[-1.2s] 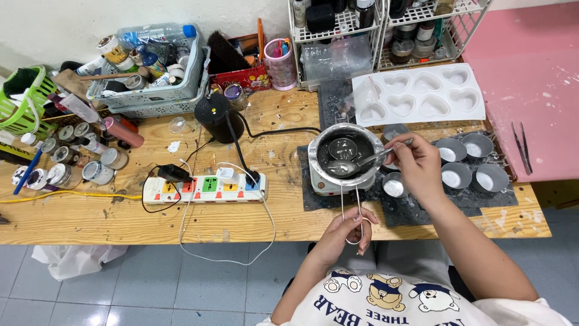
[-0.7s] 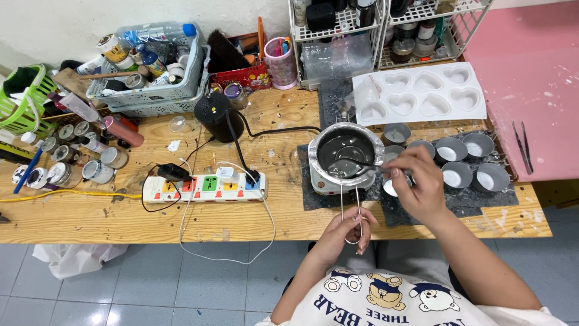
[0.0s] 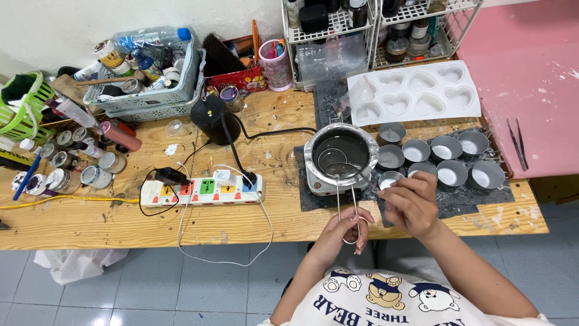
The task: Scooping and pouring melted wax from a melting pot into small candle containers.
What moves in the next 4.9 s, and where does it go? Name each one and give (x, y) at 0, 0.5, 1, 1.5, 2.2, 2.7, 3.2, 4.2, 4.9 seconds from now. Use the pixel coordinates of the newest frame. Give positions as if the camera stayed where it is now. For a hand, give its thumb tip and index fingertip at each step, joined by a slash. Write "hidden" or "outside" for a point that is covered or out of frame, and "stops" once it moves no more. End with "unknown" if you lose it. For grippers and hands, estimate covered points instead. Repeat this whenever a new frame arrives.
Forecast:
metal spoon: (362, 180) (360, 183) (359, 183) (360, 181) (363, 180) (408, 159) (539, 179) (353, 155) (344, 158)
left hand: (356, 213)/(370, 223) (356, 213)/(369, 223) (356, 214)/(369, 223) (355, 215)/(369, 224) (357, 214)/(371, 223) (358, 220)/(369, 222) (377, 247)/(384, 226) (409, 219)/(411, 216) (441, 210)/(432, 186)
right hand: (384, 196)/(385, 193) (376, 206)/(377, 199) (373, 210)/(377, 202) (375, 207)/(376, 201) (386, 191)/(386, 190) (462, 160)/(454, 160) (566, 203)/(566, 196) (378, 161)/(376, 150) (440, 193)/(443, 185)

